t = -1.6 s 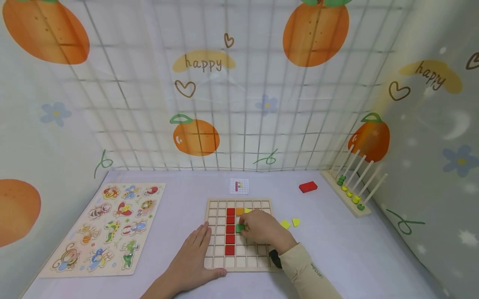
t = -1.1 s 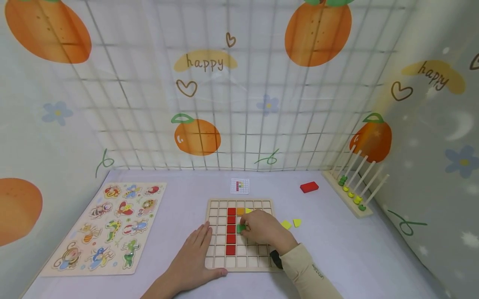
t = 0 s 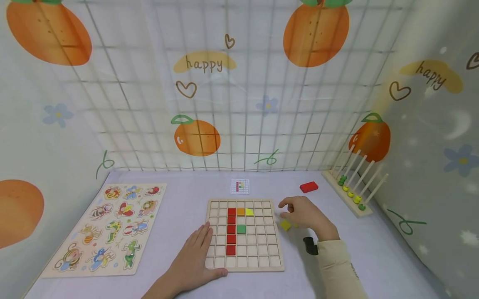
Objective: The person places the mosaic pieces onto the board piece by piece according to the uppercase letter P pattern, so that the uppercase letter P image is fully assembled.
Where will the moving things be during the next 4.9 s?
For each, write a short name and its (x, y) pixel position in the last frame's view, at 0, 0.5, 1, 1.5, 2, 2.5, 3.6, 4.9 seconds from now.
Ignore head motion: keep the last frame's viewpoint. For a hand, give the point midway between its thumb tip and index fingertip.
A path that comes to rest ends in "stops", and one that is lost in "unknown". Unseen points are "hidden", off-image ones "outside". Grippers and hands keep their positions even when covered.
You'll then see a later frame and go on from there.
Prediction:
yellow quarter-circle mosaic tile: (297, 222) (297, 222) (297, 220) (295, 218) (290, 213) (268, 217) (252, 224) (251, 227)
right hand: (278, 212) (294, 221) (293, 223) (292, 221) (287, 215) (264, 219) (247, 226) (244, 230)

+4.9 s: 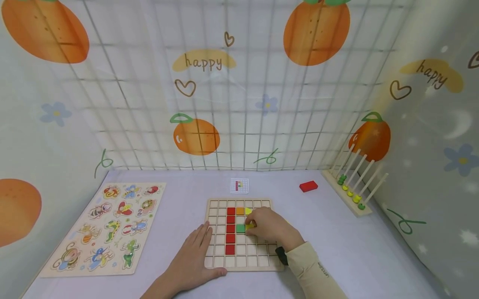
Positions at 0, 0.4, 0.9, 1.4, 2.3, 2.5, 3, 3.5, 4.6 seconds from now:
yellow square mosaic tile: hidden hidden hidden hidden (283, 221) (281, 219) (280, 217) (275, 214) (258, 215)
right hand: (243, 229) (244, 229) (248, 225) (265, 217) (284, 222) (284, 220) (282, 219) (278, 216) (260, 216)

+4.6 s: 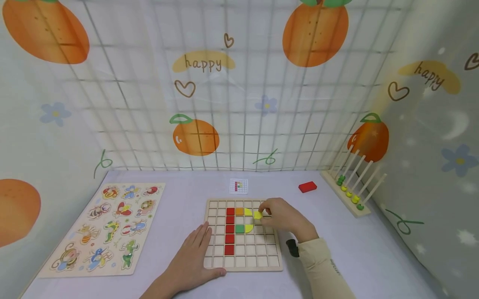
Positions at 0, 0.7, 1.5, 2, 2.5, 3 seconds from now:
yellow square mosaic tile: (257, 215) (253, 216) (248, 217) stops
right hand: (259, 216) (253, 216) (249, 217) stops

